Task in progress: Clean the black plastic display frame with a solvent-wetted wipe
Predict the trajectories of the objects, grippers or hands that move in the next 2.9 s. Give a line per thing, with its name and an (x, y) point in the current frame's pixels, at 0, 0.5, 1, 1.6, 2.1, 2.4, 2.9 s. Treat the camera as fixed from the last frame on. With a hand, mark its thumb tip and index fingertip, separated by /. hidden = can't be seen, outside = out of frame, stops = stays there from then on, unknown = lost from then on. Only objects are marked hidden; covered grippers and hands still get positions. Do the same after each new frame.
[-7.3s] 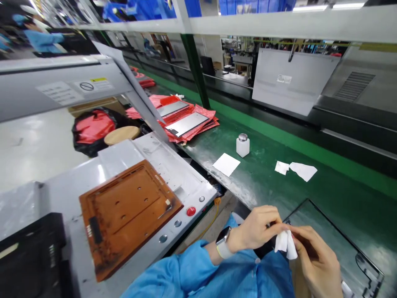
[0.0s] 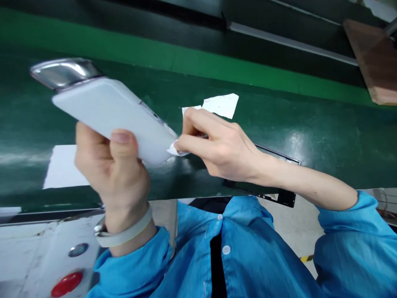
black plastic display frame: (264, 175) (264, 175) (264, 175) (252, 162) (253, 164) (253, 164) hidden
white cleaning wipe: (176, 149) (249, 171) (235, 162) (227, 167) (226, 169) stops
white solvent bottle with metal cap: (110, 112) (145, 128) (177, 144) hidden hidden hidden hidden
right hand: (195, 129)/(177, 144) (249, 167)/(244, 167) (243, 158)/(234, 163) (232, 161)/(231, 167) (232, 163)/(228, 170) (230, 164)/(227, 171) (232, 161)/(229, 174)

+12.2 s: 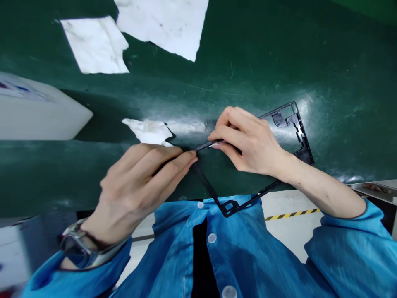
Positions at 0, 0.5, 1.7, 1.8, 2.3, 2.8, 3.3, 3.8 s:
black plastic display frame: (253, 159) (254, 160) (257, 172) stops
white cleaning wipe: (149, 132) (149, 132) (118, 153) (106, 162) (52, 186) (55, 213) (71, 218) (106, 218)
small thin metal tool with pink grip: hidden hidden (180, 126) (178, 129) (172, 165) (134, 184) (157, 198) hidden
left hand: (186, 169)/(198, 149) (164, 159)/(140, 136) (67, 145)/(91, 131) (57, 147)/(86, 134) unknown
right hand: (218, 137)/(213, 138) (218, 139)/(213, 140) (135, 146)/(144, 141) (131, 155)/(141, 149) (110, 204)/(140, 182) unknown

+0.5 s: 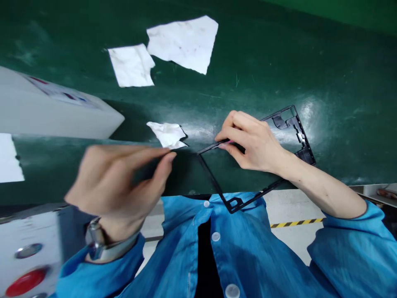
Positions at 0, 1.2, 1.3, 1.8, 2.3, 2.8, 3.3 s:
black plastic display frame: (257, 159) (259, 169) stops
white cleaning wipe: (168, 135) (143, 149) (134, 156) (99, 170) (99, 191) (109, 198) (134, 199)
small thin metal tool with pink grip: hidden (193, 126) (192, 128) (186, 158) (159, 168) (174, 183) hidden
left hand: (177, 157)/(159, 136) (108, 141)/(121, 132) (101, 143)/(118, 135) outside/(66, 156) (5, 163)/(78, 151) (9, 155)/(93, 153) (90, 197)/(109, 179)
right hand: (224, 140)/(220, 141) (158, 141)/(164, 139) (156, 148)/(162, 145) (137, 188)/(159, 173) unknown

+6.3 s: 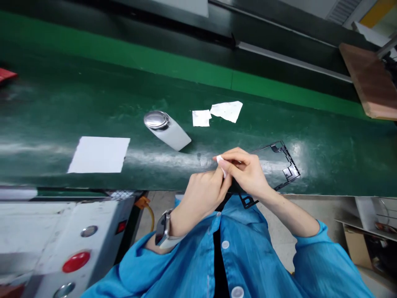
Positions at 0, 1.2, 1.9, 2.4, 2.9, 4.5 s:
white cleaning wipe: (221, 164) (232, 143) (232, 143) (230, 143) (231, 143) (191, 133)
white solvent bottle with metal cap: (169, 132) (171, 128) (165, 124) (162, 123) (154, 122) (140, 122)
left hand: (231, 179)/(221, 167) (175, 141)/(185, 123) (174, 135)/(186, 124) (172, 134)/(187, 124) (163, 142)/(180, 120) (243, 211)/(239, 191)
right hand: (217, 162)/(213, 160) (230, 138)/(225, 137) (229, 138)/(225, 137) (228, 138)/(223, 138) (228, 138)/(224, 138) (199, 130)/(194, 137)

